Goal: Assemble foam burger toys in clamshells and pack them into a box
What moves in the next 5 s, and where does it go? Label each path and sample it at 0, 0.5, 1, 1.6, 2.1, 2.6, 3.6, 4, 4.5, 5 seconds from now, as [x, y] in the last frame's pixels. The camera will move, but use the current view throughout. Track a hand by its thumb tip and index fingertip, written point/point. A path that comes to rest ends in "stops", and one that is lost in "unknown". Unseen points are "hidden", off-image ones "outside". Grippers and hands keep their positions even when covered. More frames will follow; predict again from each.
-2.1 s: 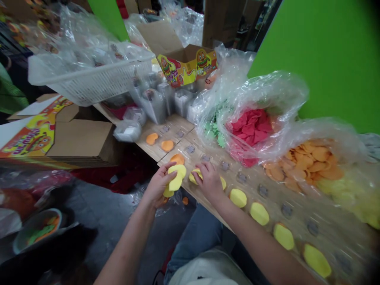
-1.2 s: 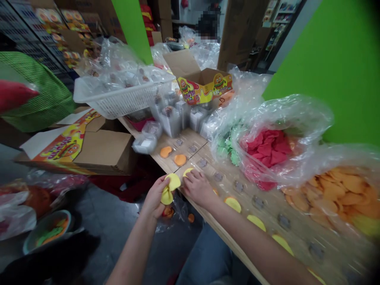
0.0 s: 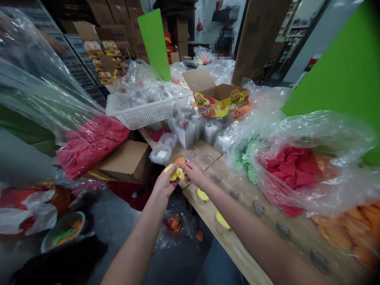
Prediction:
stack of yellow foam slices: [173, 172] [160, 179] [194, 191] [253, 213] hidden hidden hidden hidden hidden hidden
yellow foam slice: hidden [174, 163] [179, 160] stops
stack of red foam slices: hidden hidden hidden hidden hidden hidden hidden hidden [285, 156] outside
left hand: [177, 166]/[176, 163] [161, 172]/[162, 167] [176, 172]/[177, 164] [265, 219]/[256, 203] outside outside [283, 147]/[280, 142] [281, 158]/[273, 145] [295, 164]/[285, 149] outside
right hand: [183, 166]/[183, 168] [178, 159]/[176, 157] [185, 159]/[182, 159] [250, 216]/[246, 213] unknown

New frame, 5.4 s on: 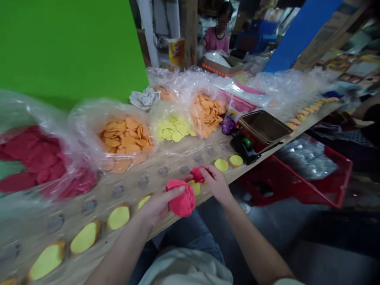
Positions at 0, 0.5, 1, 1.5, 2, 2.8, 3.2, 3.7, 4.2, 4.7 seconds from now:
stack of red foam slices: [181, 198] [193, 189] [203, 188] [201, 186] [200, 176] [188, 183] [193, 191] [200, 197] [202, 194] [195, 186]
red foam slice: [198, 174] [214, 172] [234, 161] stops
left hand: [184, 188]/[189, 183] [194, 178]/[198, 176] [204, 181]/[207, 178] [201, 178]/[205, 176] [193, 174]/[198, 169] [180, 176]/[187, 174] [184, 181]/[193, 180] [194, 186]/[201, 188] [199, 186]/[201, 183] [193, 182]/[193, 176]
right hand: [201, 169]/[197, 170] [221, 172]/[217, 166] [237, 158]/[239, 153] [242, 158]/[240, 154] [229, 169]/[228, 161] [185, 194]/[185, 172] [195, 198]/[191, 184] [208, 209]/[204, 208] [217, 207]/[208, 206] [232, 157]/[233, 152]

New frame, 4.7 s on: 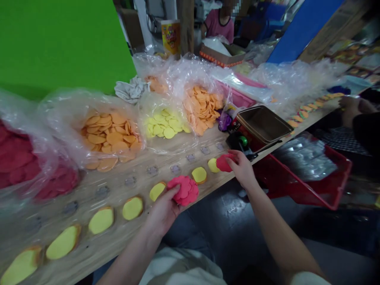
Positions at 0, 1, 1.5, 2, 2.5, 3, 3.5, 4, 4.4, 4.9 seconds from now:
stack of red foam slices: [184, 190] [213, 191] [214, 202] [196, 188] [186, 209] [187, 189] [172, 191] [172, 199] [194, 206] [191, 203]
red foam slice: [225, 162] [229, 161] [213, 163] stops
red foam slice: hidden hidden hidden hidden hidden hidden [190, 188] [198, 174] stops
left hand: [181, 186]/[183, 179] [221, 190]/[211, 165] [219, 196]/[215, 168] [191, 197]/[197, 180] [178, 188]/[198, 202] [182, 190]/[186, 177] [170, 182]/[172, 177] [172, 186]/[173, 180] [200, 197]/[193, 175] [202, 190]/[198, 176]
right hand: [226, 159]/[228, 153] [225, 174]/[220, 161] [224, 169]/[217, 159] [225, 173]/[219, 163] [195, 194]/[191, 192] [195, 188]/[197, 175] [196, 184]/[195, 174] [206, 170]/[202, 166] [206, 173]/[202, 168] [215, 183]/[205, 172]

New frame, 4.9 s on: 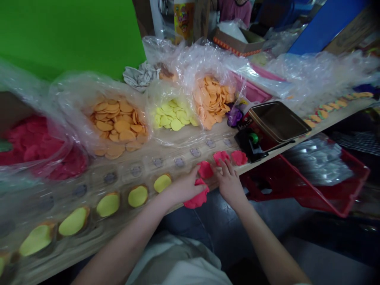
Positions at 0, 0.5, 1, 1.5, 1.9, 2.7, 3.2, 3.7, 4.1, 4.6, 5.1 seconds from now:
stack of red foam slices: [197, 196] [185, 199] [182, 195] [179, 191] [173, 180] [166, 214] [173, 204] [169, 216] [170, 216] stops
red foam slice: hidden hidden hidden hidden [198, 183] [188, 189] [187, 181] [186, 183] stops
left hand: [208, 185]/[205, 170] [182, 192]/[190, 180] [175, 185]/[184, 188] [175, 182]/[180, 181] [166, 176]/[170, 173] [183, 190]/[182, 189] [179, 183]/[179, 175] [171, 192]/[177, 179] [176, 201]/[183, 185] [179, 203]/[185, 183] [178, 192]/[183, 182]
right hand: [221, 179]/[211, 166] [185, 189]/[181, 183] [189, 182]/[190, 179] [188, 197]/[185, 182] [203, 181]/[200, 178] [195, 184]/[189, 175] [194, 181]/[190, 171] [192, 180]/[189, 172] [193, 184]/[189, 175] [204, 191]/[192, 177] [203, 190]/[191, 177]

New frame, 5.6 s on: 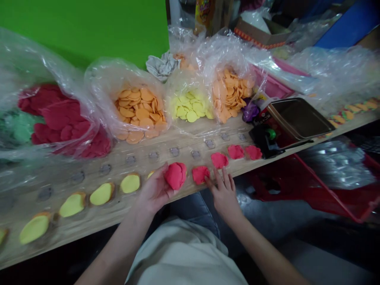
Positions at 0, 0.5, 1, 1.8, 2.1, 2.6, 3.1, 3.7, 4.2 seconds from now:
stack of red foam slices: [175, 176] [181, 185] [170, 209] [157, 176] [140, 189] hidden hidden [159, 183] [140, 183]
red foam slice: hidden hidden hidden [187, 170] [182, 169] [178, 168] stops
left hand: [169, 166]/[177, 167] [167, 172]/[183, 175] [171, 191]/[175, 185] [148, 178]/[147, 169] [133, 182]/[137, 174] [165, 200]/[176, 180] [167, 191]/[178, 172] [145, 189]/[149, 171] [129, 185]/[136, 180]
right hand: [216, 190]/[206, 179] [183, 180]/[180, 168] [173, 209]/[164, 207] [193, 169]/[192, 163] [180, 160]/[180, 154] [179, 165]/[176, 161] [191, 182]/[180, 171] [171, 177]/[167, 167] [146, 198]/[139, 189]

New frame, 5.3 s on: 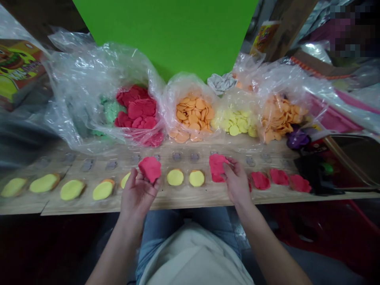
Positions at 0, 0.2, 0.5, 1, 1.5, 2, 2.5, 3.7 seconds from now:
stack of red foam slices: [150, 169] [158, 186] [173, 212] [172, 199] [172, 186] [177, 168] [166, 177] [164, 176]
red foam slice: [218, 164] [196, 174] [197, 180] [198, 175] stops
left hand: [139, 170]/[145, 167] [152, 176]/[157, 176] [189, 199]/[193, 186] [194, 196]/[200, 185] [170, 188]/[169, 174] [148, 189]/[150, 180] [162, 199]/[169, 186] [130, 127]/[129, 115]
right hand: [225, 164]/[226, 160] [200, 182]/[193, 177] [205, 192]/[201, 180] [201, 192]/[201, 174] [199, 189]/[202, 173] [182, 170]/[180, 163] [185, 192]/[183, 178] [150, 124]/[147, 125]

